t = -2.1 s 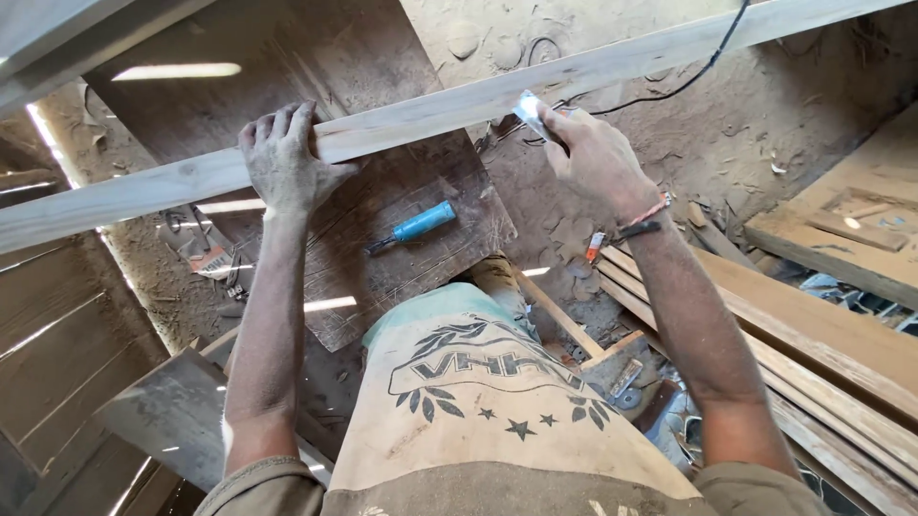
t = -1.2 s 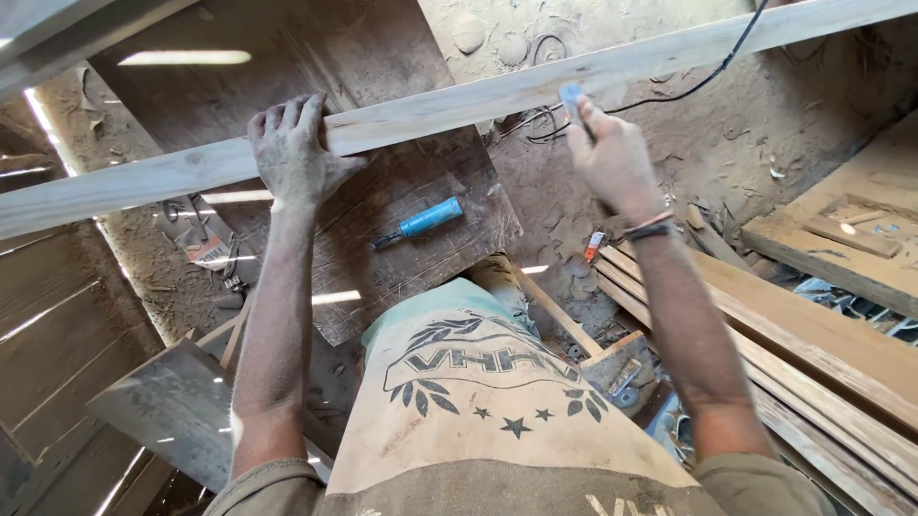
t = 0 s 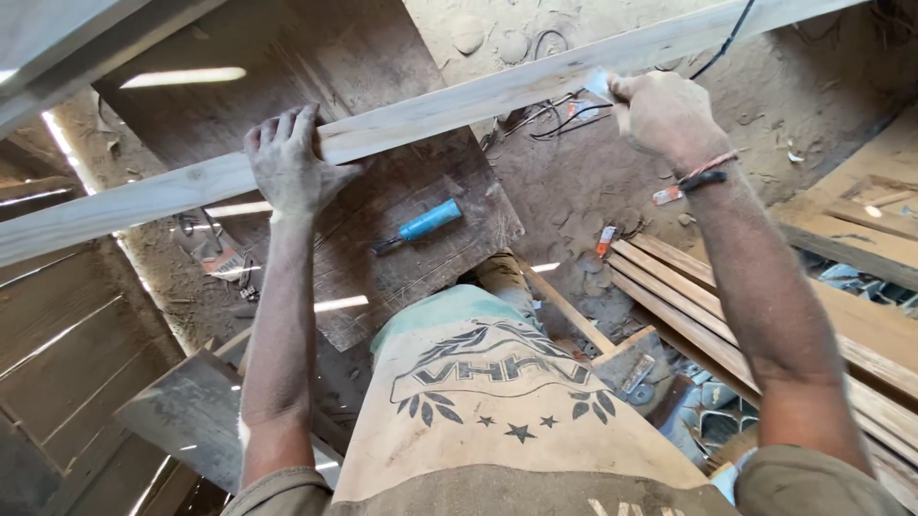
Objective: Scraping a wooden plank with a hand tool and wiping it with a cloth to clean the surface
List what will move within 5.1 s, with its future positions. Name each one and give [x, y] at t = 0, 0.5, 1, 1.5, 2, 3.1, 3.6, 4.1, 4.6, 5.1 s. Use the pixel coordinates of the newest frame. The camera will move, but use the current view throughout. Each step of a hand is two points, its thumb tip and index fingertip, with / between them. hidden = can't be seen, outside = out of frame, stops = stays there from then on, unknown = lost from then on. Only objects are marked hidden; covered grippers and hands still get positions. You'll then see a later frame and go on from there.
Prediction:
long pale wooden plank: [516, 89] [522, 86] [517, 89] [518, 98] [517, 94] [509, 90] [499, 93] [498, 98] [496, 87] [497, 97]
flat metal scraper with wooden handle: [605, 87] [566, 121] [572, 123] [588, 99] [583, 100] [563, 139] [536, 148] [547, 149] [528, 140] [547, 146]
left hand: [364, 163]/[317, 106] [352, 169]/[312, 101] [355, 169]/[311, 103] [364, 169]/[319, 111] [363, 165]/[319, 111] [353, 163]/[316, 103] [349, 165]/[312, 104] [339, 152]/[318, 104] [345, 158]/[313, 103] [340, 173]/[303, 103]
right hand: [621, 103]/[612, 88] [562, 145]/[564, 126] [569, 145]/[569, 123] [619, 110]/[603, 102] [603, 119]/[596, 112] [551, 116]/[561, 101] [526, 130]/[533, 112] [532, 125]/[543, 102] [517, 154]/[522, 127] [543, 161]/[545, 132]

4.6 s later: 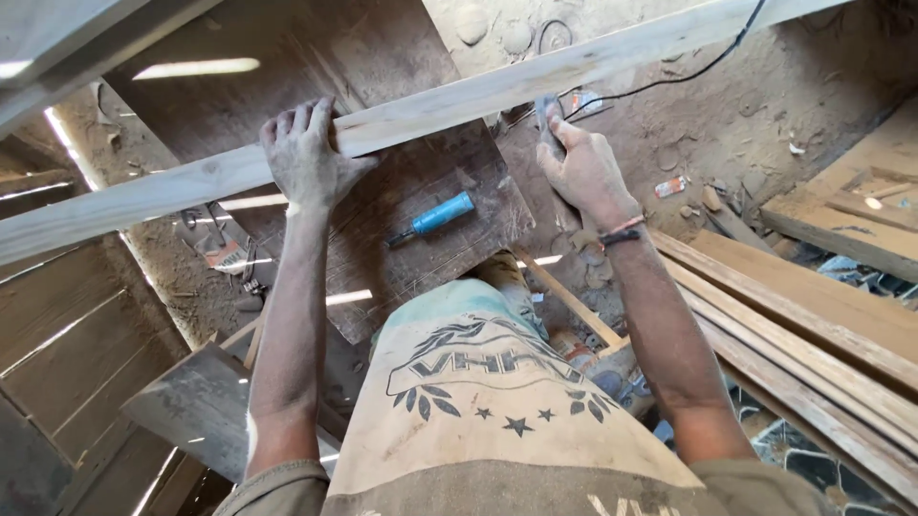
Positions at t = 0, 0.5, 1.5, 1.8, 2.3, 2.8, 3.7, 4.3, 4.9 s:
long pale wooden plank: [519, 83] [518, 93] [538, 89] [492, 110] [455, 145] [447, 151] [441, 151] [455, 140] [446, 146]
flat metal scraper with wooden handle: [551, 136] [571, 142] [512, 136] [497, 106] [469, 127] [464, 134] [456, 139] [470, 117] [467, 128]
left hand: [365, 155]/[334, 99] [358, 170]/[324, 99] [403, 173]/[378, 118] [344, 148]/[312, 135] [298, 167]/[311, 166] [287, 158]/[309, 176] [277, 163]/[294, 174] [273, 163]/[296, 171] [272, 165]/[286, 169]
right hand: [540, 151]/[544, 123] [568, 158]/[568, 128] [517, 153]/[519, 137] [510, 112]/[516, 110] [471, 136]/[500, 126] [463, 149]/[493, 155] [467, 153]/[484, 162] [482, 129]/[500, 135] [478, 138]/[496, 131]

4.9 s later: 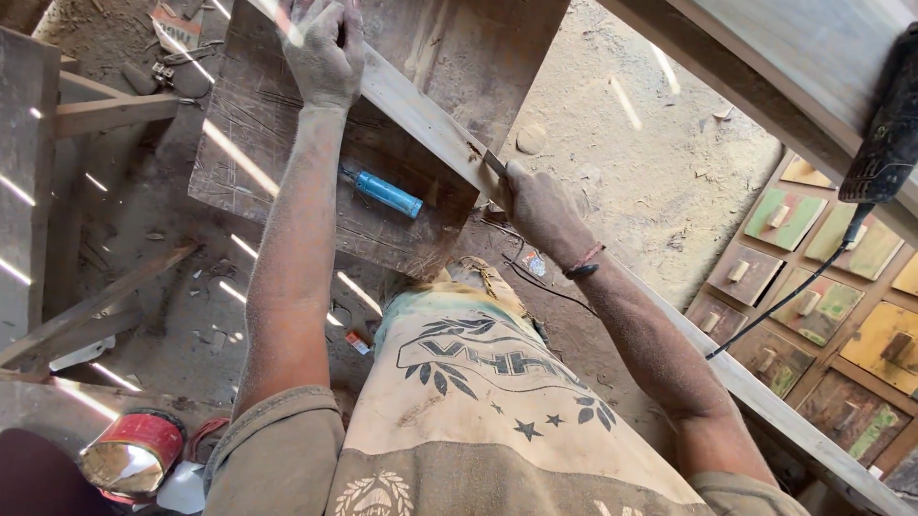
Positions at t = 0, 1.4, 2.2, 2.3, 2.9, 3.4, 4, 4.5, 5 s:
long pale wooden plank: [473, 162] [458, 147] [453, 146] [460, 148] stops
flat metal scraper with wooden handle: [498, 169] [480, 146] [488, 137] [495, 150] [487, 158] [483, 144] [486, 156] [488, 149] [497, 154]
left hand: [354, 6]/[356, 24] [346, 13]/[350, 37] [339, 2]/[345, 6] [348, 1]/[352, 20] [350, 1]/[347, 39] [357, 4]/[355, 32] outside/[346, 36] [357, 6]/[354, 31] outside/[354, 25]
right hand: [497, 183]/[511, 193] [470, 155]/[478, 162] [474, 149]/[485, 172] [491, 164]/[494, 177] [486, 171]/[489, 174] [475, 155]/[476, 175] [485, 162]/[492, 175] [481, 159]/[489, 179] [496, 174]/[501, 180]

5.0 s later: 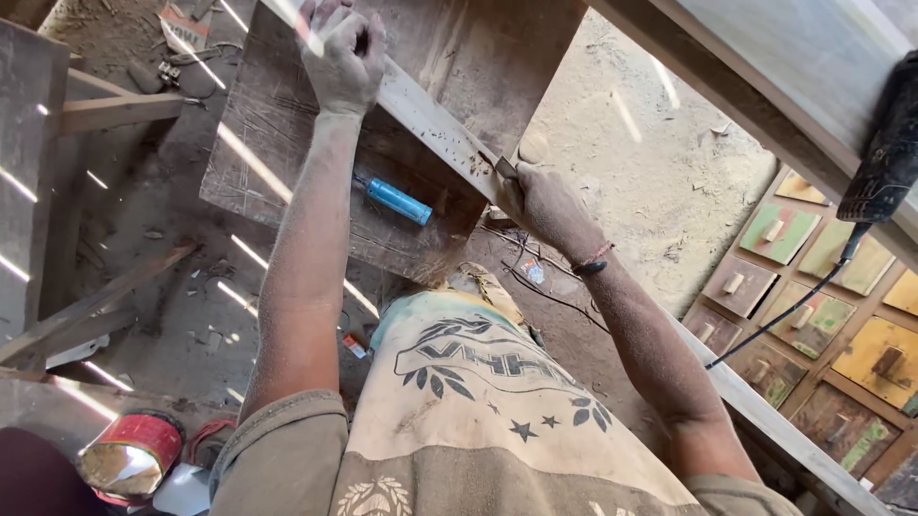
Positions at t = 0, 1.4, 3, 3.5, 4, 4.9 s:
long pale wooden plank: [473, 162] [512, 162] [660, 212] stops
flat metal scraper with wooden handle: [508, 172] [556, 312] outside outside [557, 499] [683, 453]
stained white cloth: [184, 489] hidden [391, 487] [359, 509] [586, 395] [607, 314]
left hand: [379, 17]/[375, 46] [428, 119]/[390, 52] unknown
right hand: [506, 191]/[511, 197] [560, 294]/[553, 296] [387, 507]/outside outside [570, 455]/[571, 466] [681, 413]/[679, 409]

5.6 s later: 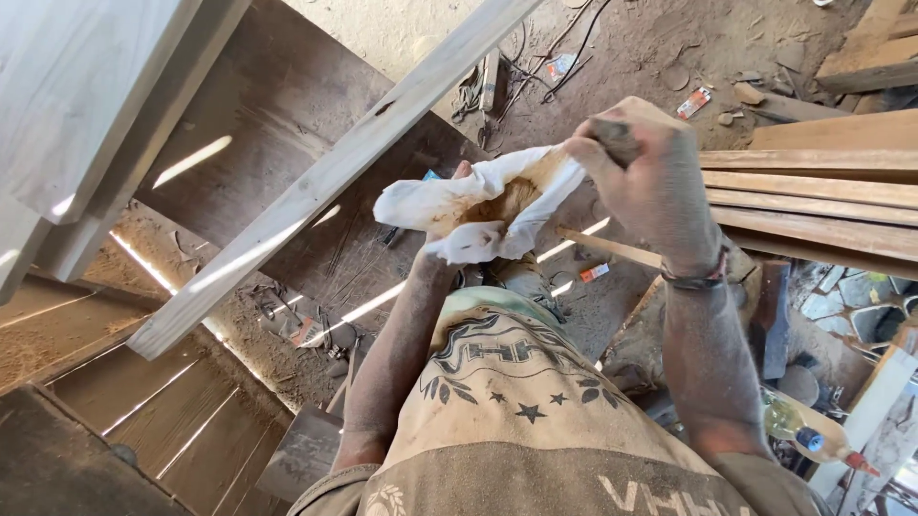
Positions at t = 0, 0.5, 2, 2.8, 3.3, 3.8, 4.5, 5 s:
long pale wooden plank: [390, 118] [390, 118] [390, 118] [390, 118] [390, 118] [390, 118] [301, 83] [285, 61]
flat metal scraper with wooden handle: [614, 140] [555, 264] [551, 255] [619, 302] [658, 323] [673, 389] [633, 293] [367, 107]
stained white cloth: [480, 205] [474, 211] [493, 219] [600, 273] [624, 301] [692, 325] hidden hidden
left hand: [455, 159]/[514, 155] [463, 175]/[504, 166] [551, 232]/[567, 212] [596, 272]/[590, 273] [614, 347]/[614, 308] [612, 295]/[617, 249] [252, 142]/[245, 135] [263, 171]/[214, 141]
right hand: [578, 128]/[593, 147] [534, 250]/[544, 276] [495, 280]/[536, 213] [563, 314]/[616, 279] [622, 309]/[636, 327] [700, 356]/[698, 367] [615, 297]/[615, 289] [366, 113]/[356, 88]

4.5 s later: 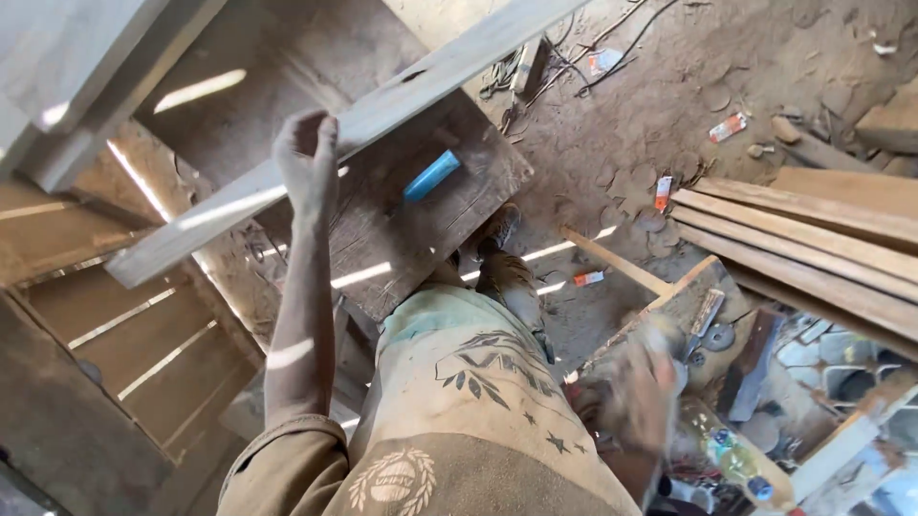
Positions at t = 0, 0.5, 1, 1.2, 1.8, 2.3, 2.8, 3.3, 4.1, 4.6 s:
long pale wooden plank: [416, 89] [395, 58] [404, 61] [400, 59] [388, 59] [409, 73] [393, 63] [395, 63] [393, 56] [369, 70]
flat metal scraper with wooden handle: [653, 351] [458, 120] [436, 84] [443, 85] [448, 97] [438, 87] [472, 74] [425, 84] [486, 57] [427, 126]
left hand: [340, 125]/[334, 116] [333, 149]/[293, 109] [342, 174]/[329, 144] [344, 177]/[329, 142] [337, 171]/[326, 140] [342, 177]/[333, 143] [337, 173]/[327, 141] [344, 173]/[332, 141] [336, 167]/[328, 138] [345, 162]/[326, 136]
right hand: [636, 351]/[635, 342] [456, 126]/[451, 99] [431, 98]/[435, 78] [437, 101]/[440, 86] [443, 107]/[442, 96] [449, 98]/[459, 93] [478, 83]/[475, 79] [422, 100]/[424, 78] [496, 71]/[497, 71] [433, 139]/[423, 117]

